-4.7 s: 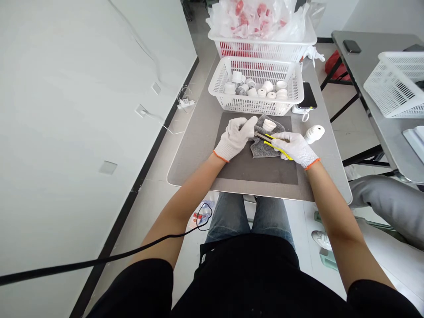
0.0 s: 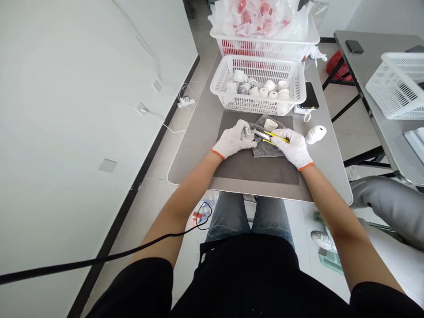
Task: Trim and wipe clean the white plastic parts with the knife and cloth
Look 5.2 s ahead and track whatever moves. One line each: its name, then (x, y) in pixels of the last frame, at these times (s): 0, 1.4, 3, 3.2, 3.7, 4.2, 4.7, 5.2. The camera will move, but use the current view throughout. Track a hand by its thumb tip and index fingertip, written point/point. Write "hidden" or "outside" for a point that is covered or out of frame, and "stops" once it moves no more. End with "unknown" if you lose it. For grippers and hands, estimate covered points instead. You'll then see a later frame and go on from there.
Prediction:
yellow utility knife: (271, 136) (271, 137) (296, 128) (293, 132) (277, 136) (274, 135) (272, 136) (271, 138)
white plastic socket part: (247, 134) (248, 137) (233, 121) stops
white plastic ring part: (271, 125) (271, 125) (273, 125) (264, 127) (256, 129) (254, 131) stops
left hand: (253, 144)/(248, 131) (253, 146)/(255, 130) (271, 135)/(272, 129) (264, 133)/(258, 134) (256, 130)/(258, 126) (258, 138)/(251, 130) (258, 141)/(252, 128) (258, 132)/(259, 125)
right hand: (270, 138)/(270, 136) (269, 139)/(270, 135) (287, 120)/(286, 125) (283, 125)/(290, 128) (271, 139)/(269, 130) (270, 139)/(268, 133) (268, 140)/(266, 135) (265, 140)/(263, 136)

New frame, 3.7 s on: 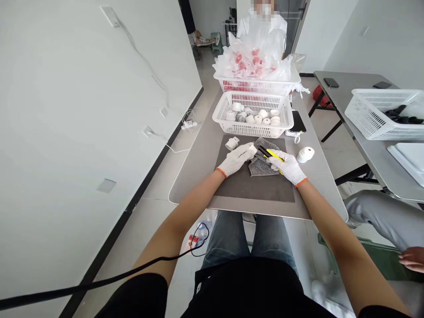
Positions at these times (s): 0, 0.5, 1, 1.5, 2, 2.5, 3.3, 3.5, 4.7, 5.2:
left hand: (252, 151)/(255, 147) (255, 158)/(248, 151) (255, 160)/(249, 149) (254, 153)/(255, 147) (254, 160)/(252, 147) stops
right hand: (266, 159)/(264, 151) (265, 159)/(264, 154) (263, 159)/(261, 155) (261, 160)/(259, 156) (261, 161)/(260, 155) (262, 161)/(260, 154) (262, 160)/(265, 161) (263, 159)/(265, 160) stops

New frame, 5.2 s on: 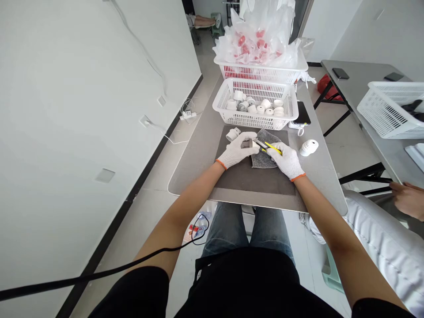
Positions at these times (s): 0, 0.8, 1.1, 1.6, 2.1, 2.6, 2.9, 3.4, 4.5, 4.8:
left hand: (257, 151)/(255, 136) (257, 156)/(245, 145) (256, 156)/(244, 146) (255, 155)/(245, 144) (255, 151)/(254, 136) stops

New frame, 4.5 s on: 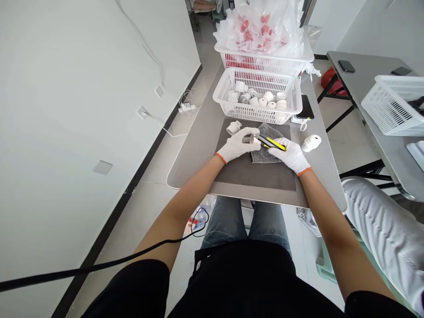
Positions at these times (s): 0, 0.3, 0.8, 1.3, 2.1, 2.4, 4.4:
yellow utility knife: (272, 143) (272, 142) (272, 142) (273, 141) (272, 144) (270, 145) (287, 148)
grey cloth: (264, 150) (264, 150) (264, 150) (264, 150) (264, 150) (264, 150) (250, 143)
right hand: (268, 150)/(271, 147) (268, 149)/(270, 147) (268, 148)/(272, 148) (269, 146)/(274, 149) (269, 147)/(272, 148) (268, 148)/(272, 148) (245, 153)/(247, 135)

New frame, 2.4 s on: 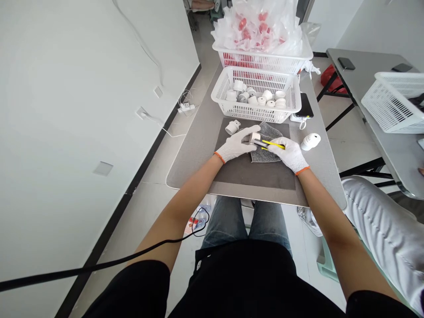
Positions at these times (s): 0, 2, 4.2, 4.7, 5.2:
yellow utility knife: (269, 144) (285, 147) stops
grey cloth: (265, 148) (249, 142) (251, 138) (245, 151) (243, 149)
right hand: (267, 147)/(271, 147) (244, 153)/(246, 134) (243, 145)/(239, 135) (241, 145)/(249, 134) (244, 137)/(250, 135)

